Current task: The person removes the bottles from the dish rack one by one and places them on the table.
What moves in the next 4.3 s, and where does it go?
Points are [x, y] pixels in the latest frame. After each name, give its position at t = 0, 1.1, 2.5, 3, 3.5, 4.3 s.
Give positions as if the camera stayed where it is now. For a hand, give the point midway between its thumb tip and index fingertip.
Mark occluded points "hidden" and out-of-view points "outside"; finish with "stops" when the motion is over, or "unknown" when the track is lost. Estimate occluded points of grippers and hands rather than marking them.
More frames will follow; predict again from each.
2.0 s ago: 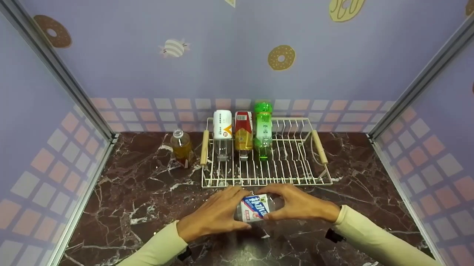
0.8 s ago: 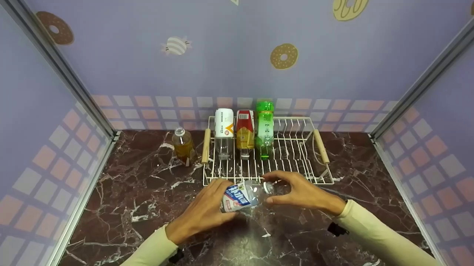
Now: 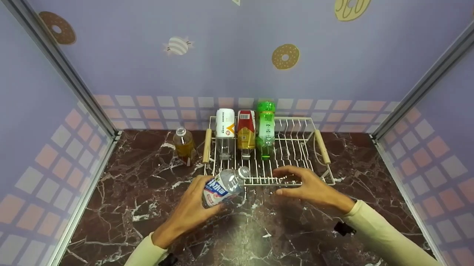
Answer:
clear bottle with blue and white label: [218, 190] [185, 182] [159, 165] stops
left hand: [216, 190] [184, 181] [159, 163] [157, 164] [151, 165] [152, 156]
right hand: [273, 180] [281, 179] [285, 176] stops

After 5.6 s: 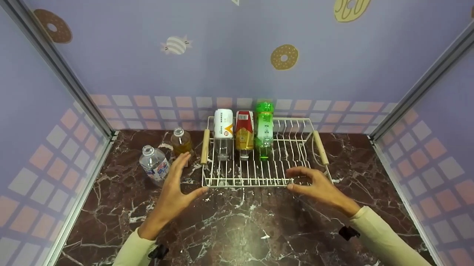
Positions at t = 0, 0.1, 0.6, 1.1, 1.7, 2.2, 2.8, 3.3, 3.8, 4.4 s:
left hand: [196, 169] [199, 170] [206, 172] [207, 170] stops
right hand: [285, 177] [285, 177] [281, 173] [278, 166] [276, 155] [275, 144] [270, 136] [267, 134] [264, 131] [263, 134]

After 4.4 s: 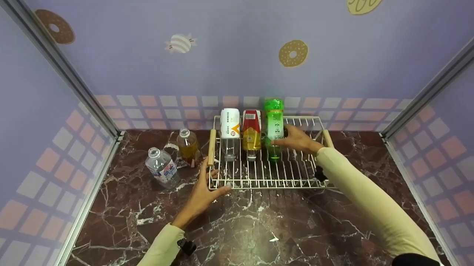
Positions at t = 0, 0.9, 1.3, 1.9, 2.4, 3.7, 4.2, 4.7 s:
green plastic bottle: [275, 129] [289, 134] [296, 138] [299, 150] [299, 158] [283, 178] [280, 183] [279, 188]
right hand: [271, 133] [287, 137] [298, 143] [303, 156] [306, 164] [294, 177] stops

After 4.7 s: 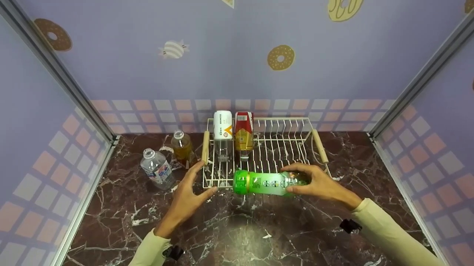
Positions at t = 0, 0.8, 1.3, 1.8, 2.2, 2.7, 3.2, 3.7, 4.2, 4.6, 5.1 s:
green plastic bottle: [268, 183] [267, 186] [265, 189] [265, 195] [265, 199] [261, 203] [258, 206] [248, 204] [228, 201] [217, 201] [199, 198]
left hand: [208, 171] [218, 176] [233, 180] [249, 190] [253, 193] [258, 201] [259, 205] [247, 201] [227, 196] [215, 197] [198, 193]
right hand: [282, 178] [280, 178] [278, 181] [275, 186] [273, 190] [268, 196] [264, 198] [271, 181] [280, 176] stops

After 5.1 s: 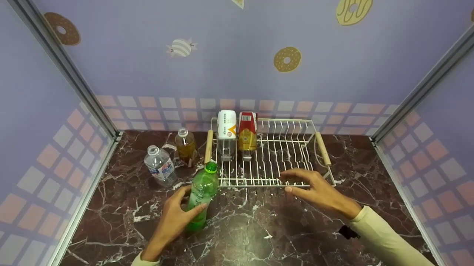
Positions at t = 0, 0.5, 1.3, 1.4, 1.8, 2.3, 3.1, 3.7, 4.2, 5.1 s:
green plastic bottle: [201, 196] [182, 192] [154, 192] stops
left hand: [200, 192] [180, 188] [152, 189] [151, 189] [149, 187] [138, 175] [173, 173] [207, 175] [218, 174] [214, 165]
right hand: [282, 178] [282, 179] [283, 180] [283, 180] [284, 179] [288, 174] [293, 163] [289, 160] [283, 158] [268, 146]

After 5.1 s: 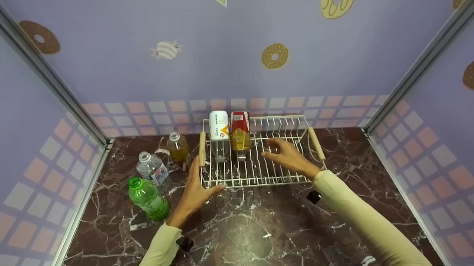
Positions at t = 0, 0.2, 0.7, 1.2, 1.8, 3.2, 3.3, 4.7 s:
bottle with red and yellow label: [240, 134] [240, 134] [240, 134] [240, 134] [240, 134] [259, 130] [261, 130] [275, 151]
right hand: [261, 145] [259, 140] [248, 135] [246, 135] [240, 139] [260, 135] [264, 136] [281, 155]

